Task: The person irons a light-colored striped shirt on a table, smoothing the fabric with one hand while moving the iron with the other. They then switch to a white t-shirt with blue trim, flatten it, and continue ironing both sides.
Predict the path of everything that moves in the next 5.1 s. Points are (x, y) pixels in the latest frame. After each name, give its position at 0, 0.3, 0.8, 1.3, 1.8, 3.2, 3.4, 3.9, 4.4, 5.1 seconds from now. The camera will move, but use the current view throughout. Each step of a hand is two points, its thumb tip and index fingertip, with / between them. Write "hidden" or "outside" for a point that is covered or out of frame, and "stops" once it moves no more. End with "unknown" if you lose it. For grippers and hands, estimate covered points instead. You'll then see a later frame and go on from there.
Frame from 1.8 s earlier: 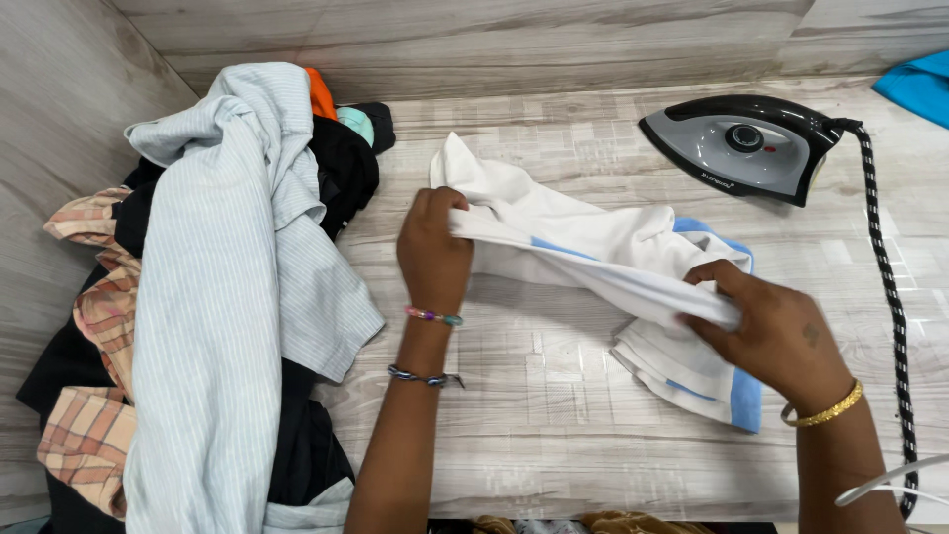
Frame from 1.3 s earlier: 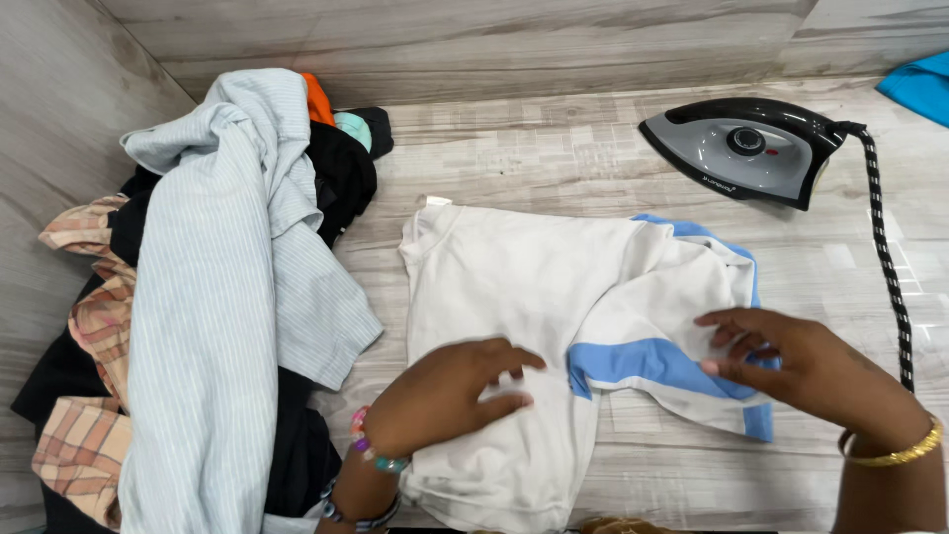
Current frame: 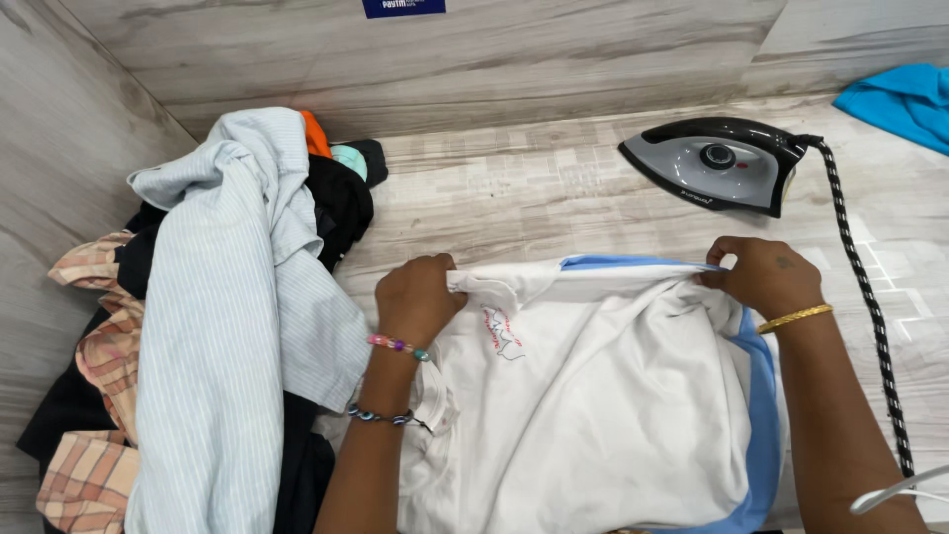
white t-shirt with blue trim: (586, 386) (555, 263) (557, 273) (571, 280) (572, 289) (553, 322) (539, 264) (549, 280) (518, 287) (503, 313)
left hand: (462, 296)/(450, 274) (452, 218)/(399, 154) (516, 332)/(502, 309) (524, 270)/(516, 256) (413, 242)/(405, 243) (510, 321)/(478, 254) (481, 258)/(465, 211) (504, 436)/(494, 334) (503, 368)/(489, 342) (604, 218)/(599, 216)
right hand: (699, 283)/(718, 265) (668, 199)/(707, 130) (648, 338)/(659, 334) (662, 261)/(675, 225) (681, 262)/(686, 243) (628, 302)/(639, 240) (651, 242)/(669, 198) (721, 287)/(759, 294) (556, 386)/(544, 361) (628, 378)/(616, 364)

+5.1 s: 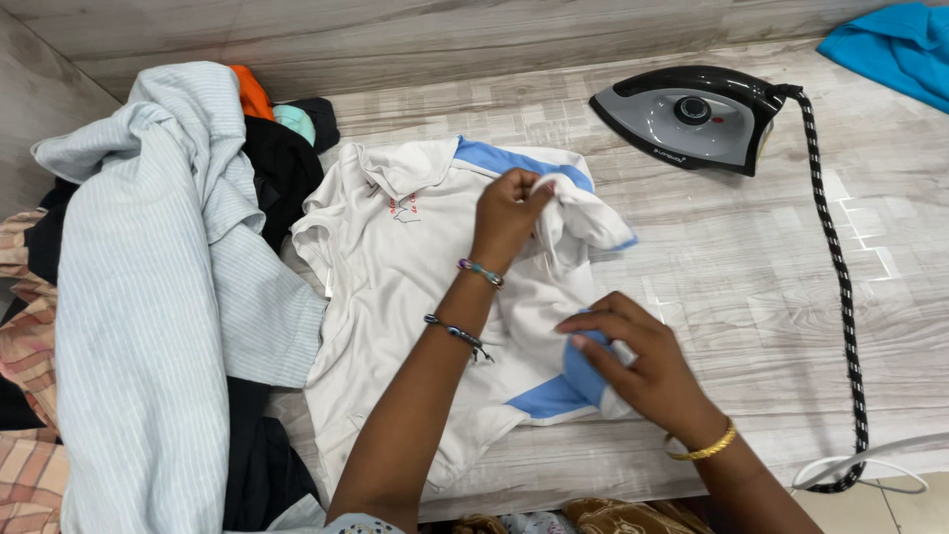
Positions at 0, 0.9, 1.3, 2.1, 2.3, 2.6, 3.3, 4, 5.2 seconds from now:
white t-shirt with blue trim: (452, 289) (520, 270) (596, 240) (549, 167) (551, 174) (551, 196) (551, 178) (554, 180) (551, 199)
black and grey iron: (691, 117) (691, 117) (691, 117) (691, 117) (691, 117) (691, 117) (691, 117) (691, 117) (807, 144)
left hand: (554, 182)/(549, 180) (624, 321)/(622, 221) (603, 244)/(598, 217) (445, 290)/(441, 256) (452, 319)/(455, 306) (493, 359)/(480, 345) (464, 356)/(460, 337) (520, 345)/(478, 275) (605, 439)/(579, 379)
right hand: (579, 345)/(568, 332) (614, 192)/(620, 150) (730, 138)/(756, 101) (614, 262)/(609, 211) (664, 238)/(659, 203) (610, 266)/(602, 233) (539, 347)/(535, 318) (528, 341)/(523, 268) (705, 106)/(729, 71)

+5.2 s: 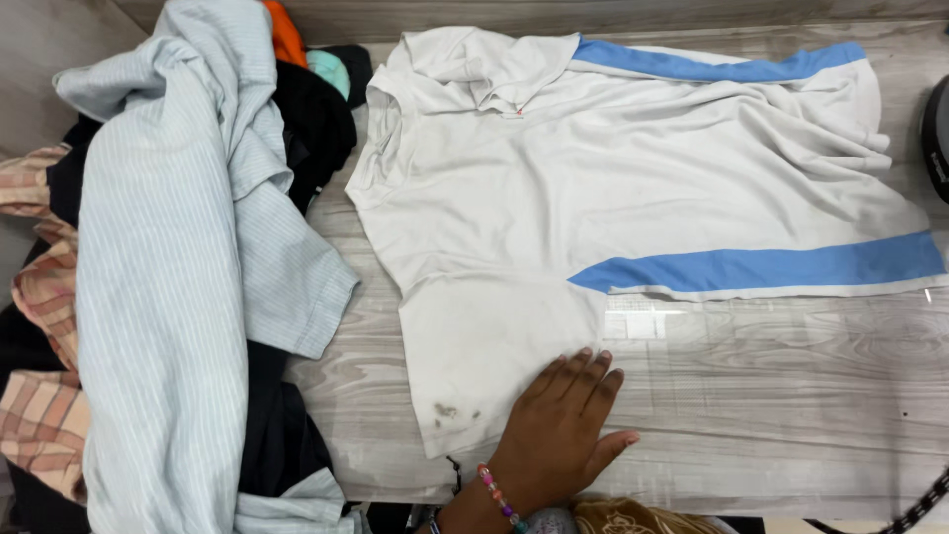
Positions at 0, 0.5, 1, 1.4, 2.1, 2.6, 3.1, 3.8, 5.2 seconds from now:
white t-shirt with blue trim: (615, 178) (615, 178) (615, 178) (615, 178) (575, 192) (557, 215) stops
black and grey iron: (939, 136) (512, 311) (499, 316) (525, 341) (556, 321) (540, 266) (544, 253) (499, 254) (712, 273)
left hand: (636, 440)/(614, 373) (566, 462)/(562, 426) (561, 466)/(562, 435) (547, 487)/(550, 461) (553, 485)/(554, 466) (534, 416)/(540, 360) (536, 421)/(537, 360) (532, 432)/(527, 380) (516, 354)/(493, 280)
right hand: (802, 85)/(837, 46) (489, 319)/(496, 270) (455, 338)/(430, 290) (490, 370)/(458, 320) (515, 329)/(500, 273) (497, 267)/(493, 220) (503, 255)/(498, 203) (450, 265)/(439, 218) (691, 279)/(680, 228)

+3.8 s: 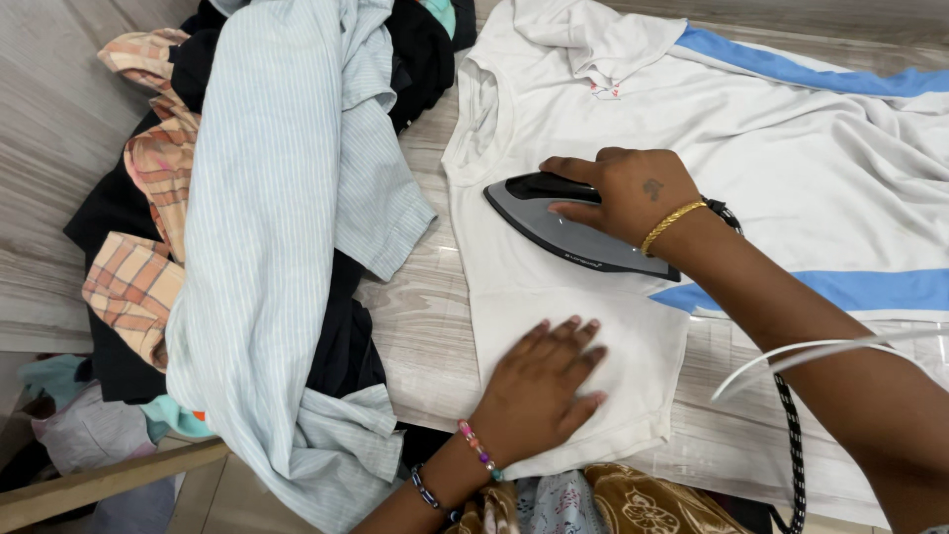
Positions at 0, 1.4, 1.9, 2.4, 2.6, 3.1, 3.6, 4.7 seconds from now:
white t-shirt with blue trim: (704, 178) (704, 178) (739, 213) (748, 244) (736, 256) (715, 253) (689, 273) (709, 263)
black and grey iron: (586, 223) (808, 285) (871, 330) (906, 404) (915, 413) outside (894, 325) (888, 332)
left hand: (600, 397)/(602, 347) (592, 321)/(584, 243) (624, 411)/(653, 345) (612, 461)/(643, 393) (609, 455)/(629, 408) (608, 418)/(643, 354) (622, 143)/(636, 103) (616, 266)/(605, 193)
right hand: (552, 217)/(548, 169) (791, 282)/(790, 229) (863, 337)/(852, 282) (899, 419)/(886, 355) (902, 425)/(890, 358) (948, 406)/outside (887, 308)/(908, 263) (881, 312)/(910, 270)

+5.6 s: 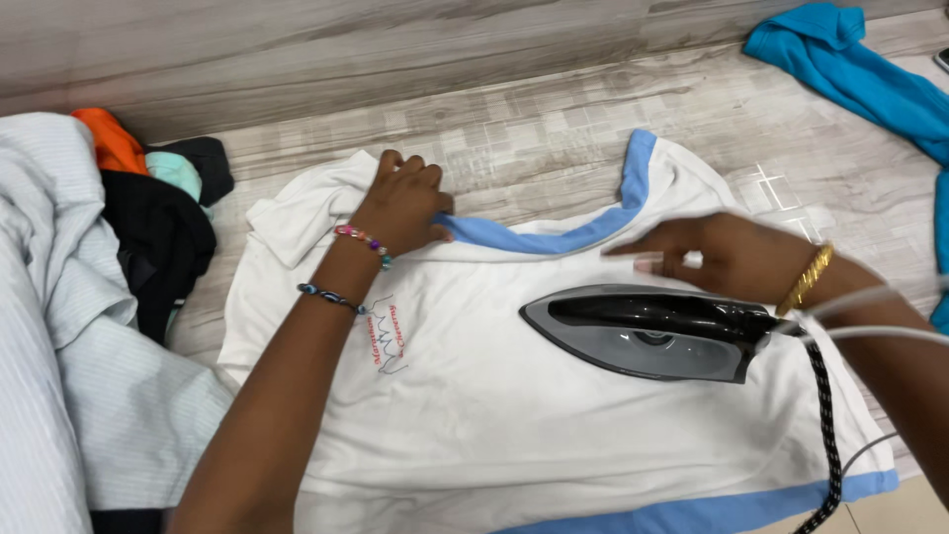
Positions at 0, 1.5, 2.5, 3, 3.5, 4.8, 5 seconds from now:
white t-shirt with blue trim: (549, 371) (568, 306) (568, 306) (568, 306) (568, 306) (568, 306) (555, 294)
black and grey iron: (649, 332) (649, 236) (472, 242) (412, 269) (345, 267) (324, 276) (313, 276)
left hand: (447, 244)/(442, 219) (521, 353)/(481, 292) (461, 358)/(403, 303) (381, 336)/(291, 302) (383, 334)/(283, 303) (297, 316)/(250, 305) (259, 318)/(233, 299)
right hand: (637, 275)/(608, 248) (622, 218)/(609, 175) (437, 223)/(425, 183) (386, 254)/(369, 218) (323, 253)/(298, 218) (310, 273)/(279, 246) (303, 273)/(270, 244)

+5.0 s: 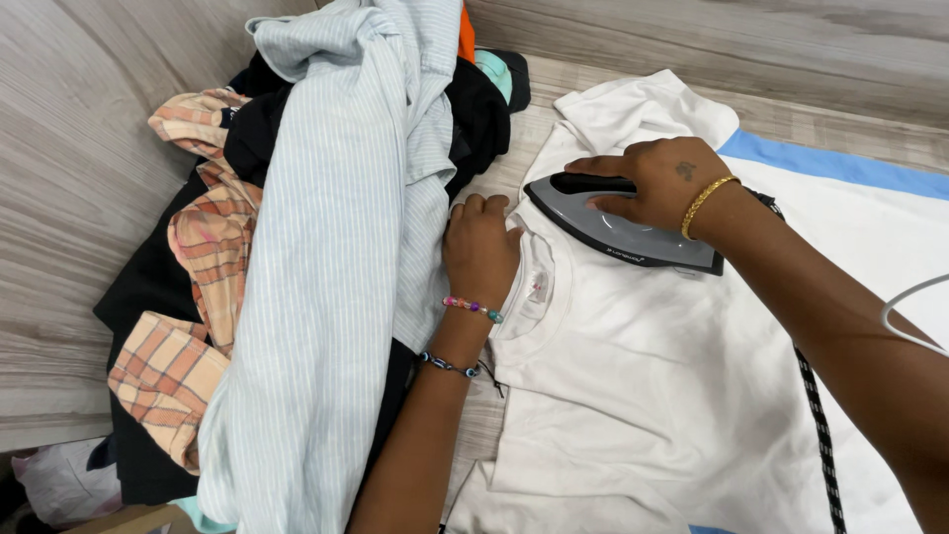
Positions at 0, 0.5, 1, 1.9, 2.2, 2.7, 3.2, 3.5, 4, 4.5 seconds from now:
black and grey iron: (626, 218) (623, 222) (623, 219) (697, 235) (689, 246) (684, 230) (753, 252) (765, 257) (812, 254) (878, 276)
left hand: (515, 229)/(504, 202) (499, 221)/(505, 215) (497, 223)/(500, 213) (499, 222)/(497, 207) (606, 292)/(594, 227) (606, 299)/(561, 225) (593, 275)/(553, 226) (680, 204)/(666, 149) (676, 219)/(653, 166) (680, 219)/(657, 166)
right hand: (593, 209)/(572, 168) (589, 211)/(568, 173) (589, 204)/(573, 164) (665, 206)/(664, 168) (656, 227)/(646, 184) (651, 199)/(651, 158) (730, 215)/(732, 172) (743, 219)/(742, 175) (792, 206)/(801, 166) (858, 230)/(869, 191)

